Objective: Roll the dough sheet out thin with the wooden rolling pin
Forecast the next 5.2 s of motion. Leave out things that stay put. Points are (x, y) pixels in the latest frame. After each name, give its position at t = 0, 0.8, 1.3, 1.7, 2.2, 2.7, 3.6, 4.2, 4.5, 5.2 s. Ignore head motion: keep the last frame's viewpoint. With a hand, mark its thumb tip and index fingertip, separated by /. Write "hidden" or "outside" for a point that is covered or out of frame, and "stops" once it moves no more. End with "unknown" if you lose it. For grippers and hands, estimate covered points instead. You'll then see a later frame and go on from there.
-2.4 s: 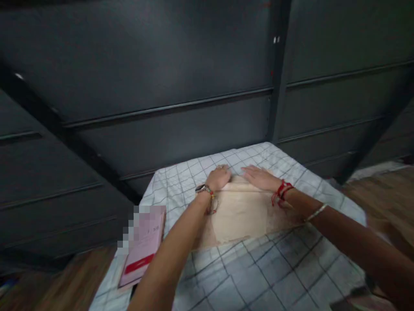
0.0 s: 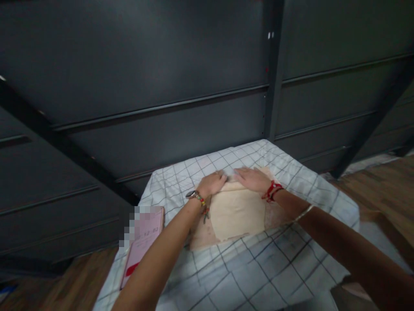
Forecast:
wooden rolling pin: (233, 186) (240, 195) (235, 206) (235, 206) (234, 215) (237, 206) (240, 209) (243, 213) stops
right hand: (235, 180)/(234, 173) (248, 198)/(244, 191) unknown

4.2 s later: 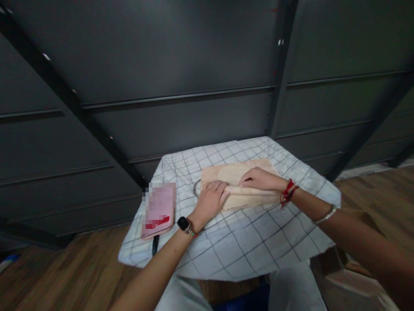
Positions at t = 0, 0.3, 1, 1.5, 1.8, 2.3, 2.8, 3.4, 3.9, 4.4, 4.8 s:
wooden rolling pin: (243, 191) (244, 190) (243, 191) (244, 190) (241, 188) (242, 176) (241, 177) (239, 185) (240, 181) (242, 182) (241, 184)
left hand: (229, 192)/(229, 186) (229, 193)/(228, 186) (229, 195)/(230, 188) (228, 194)/(230, 187) (230, 187)/(229, 179) (230, 164)/(231, 158) (230, 169)/(232, 161) (228, 176)/(230, 169) (229, 170)/(232, 164) stops
right hand: (241, 185)/(240, 189) (244, 180)/(245, 187) (247, 173)/(245, 175) (247, 169)/(246, 170) (248, 186)/(246, 181) (252, 179)/(249, 176) (253, 176)/(247, 174) (256, 188)/(246, 182) (253, 179)/(247, 173) (253, 176)/(247, 170) (251, 174)/(246, 169)

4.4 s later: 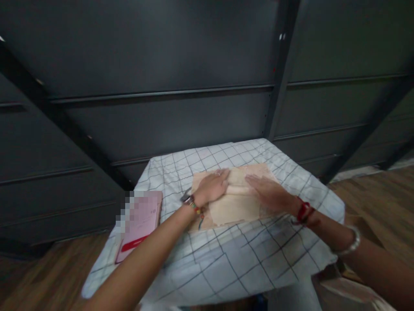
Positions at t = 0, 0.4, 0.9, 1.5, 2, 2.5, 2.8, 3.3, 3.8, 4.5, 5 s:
wooden rolling pin: (238, 190) (238, 193) (240, 183) (239, 180) (239, 193) (239, 181) (239, 195) (238, 176) (239, 174) (233, 183) (235, 180)
left hand: (225, 179)/(228, 168) (226, 176)/(228, 170) (223, 172)/(222, 165) (225, 175)/(225, 170) (225, 177)/(225, 168) (223, 175)/(223, 168) (226, 193)/(225, 179) (225, 160)/(223, 155) (225, 159)/(224, 158) (226, 170)/(230, 166) (227, 164)/(230, 163)
right hand: (251, 185)/(244, 177) (249, 182)/(243, 176) (249, 178)/(241, 173) (247, 176)/(243, 169) (246, 182)/(239, 174) unknown

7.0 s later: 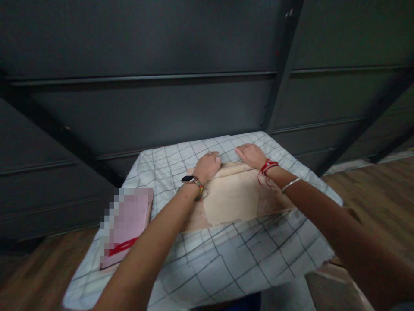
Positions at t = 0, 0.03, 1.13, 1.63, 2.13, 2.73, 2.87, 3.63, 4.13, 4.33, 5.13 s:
wooden rolling pin: (232, 170) (231, 169) (238, 194) (242, 183) (237, 197) (222, 172) (222, 170) (226, 184) (227, 173) (227, 184) (228, 179)
left hand: (217, 157)/(218, 157) (217, 157)/(218, 157) (227, 178)/(232, 170) (228, 174)/(231, 165) (225, 202)/(219, 183) (209, 158)/(204, 152) (206, 155)/(201, 152) (215, 178)/(214, 179) (215, 163)/(214, 164) (217, 172)/(216, 172) (223, 177)/(219, 172)
right hand: (235, 150)/(238, 154) (235, 150)/(239, 154) (255, 187)/(245, 179) (254, 175)/(249, 166) (251, 200)/(249, 190) (229, 161)/(228, 158) (227, 159)/(226, 153) (236, 184)/(235, 184) (233, 162)/(229, 157) (232, 176)/(226, 168) (233, 173)/(227, 165)

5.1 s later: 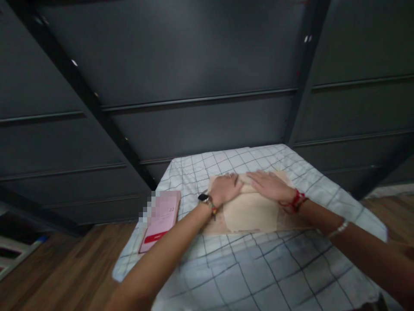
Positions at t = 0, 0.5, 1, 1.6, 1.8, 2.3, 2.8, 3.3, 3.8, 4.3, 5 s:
wooden rolling pin: (248, 188) (248, 193) (248, 180) (251, 206) (243, 206) (238, 200) (231, 206) (227, 205) (250, 208) (236, 210) (229, 211)
left hand: (242, 186)/(239, 181) (242, 190)/(239, 181) (238, 168)/(232, 167) (237, 208)/(239, 195) (230, 191)/(235, 189) (232, 185)/(238, 178) (226, 189)/(235, 182) (223, 189)/(232, 185) (237, 184)/(245, 180) (237, 187)/(244, 180) (232, 188)/(243, 180)
right hand: (252, 183)/(247, 175) (254, 190)/(247, 181) (251, 164)/(249, 159) (266, 216)/(258, 206) (261, 218)/(251, 207) (245, 210)/(239, 197) (237, 225)/(230, 204) (230, 230)/(225, 210) (256, 209)/(247, 205) (245, 223)/(232, 213) (234, 227)/(223, 201)

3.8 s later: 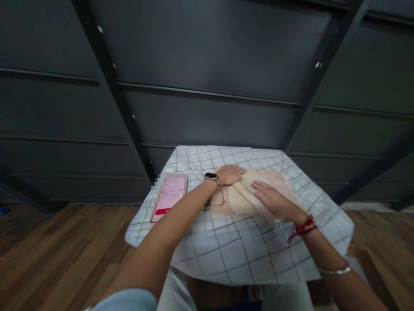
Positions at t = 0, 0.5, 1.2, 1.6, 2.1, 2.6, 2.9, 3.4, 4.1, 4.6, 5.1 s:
wooden rolling pin: (250, 197) (239, 197) (234, 197) (232, 193) (226, 193) (238, 193) (240, 193) (233, 195) (231, 192) (227, 194) (247, 192)
left hand: (241, 176)/(247, 174) (241, 178)/(247, 174) (237, 178)/(246, 174) (233, 178)/(242, 176) (224, 178)/(232, 174) (236, 175)/(239, 171) (240, 176)/(244, 174) (237, 177)/(243, 175) (232, 177)/(240, 172) (221, 178)/(227, 172) (237, 179)/(238, 181)
right hand: (257, 198)/(248, 194) (248, 207)/(236, 199) (239, 209)/(232, 186) (236, 214)/(226, 190) (229, 215)/(219, 195) (248, 210)/(239, 191) (243, 203)/(239, 187) (239, 211)/(236, 192) (229, 215)/(229, 195) (222, 212)/(217, 195) (263, 205)/(249, 189)

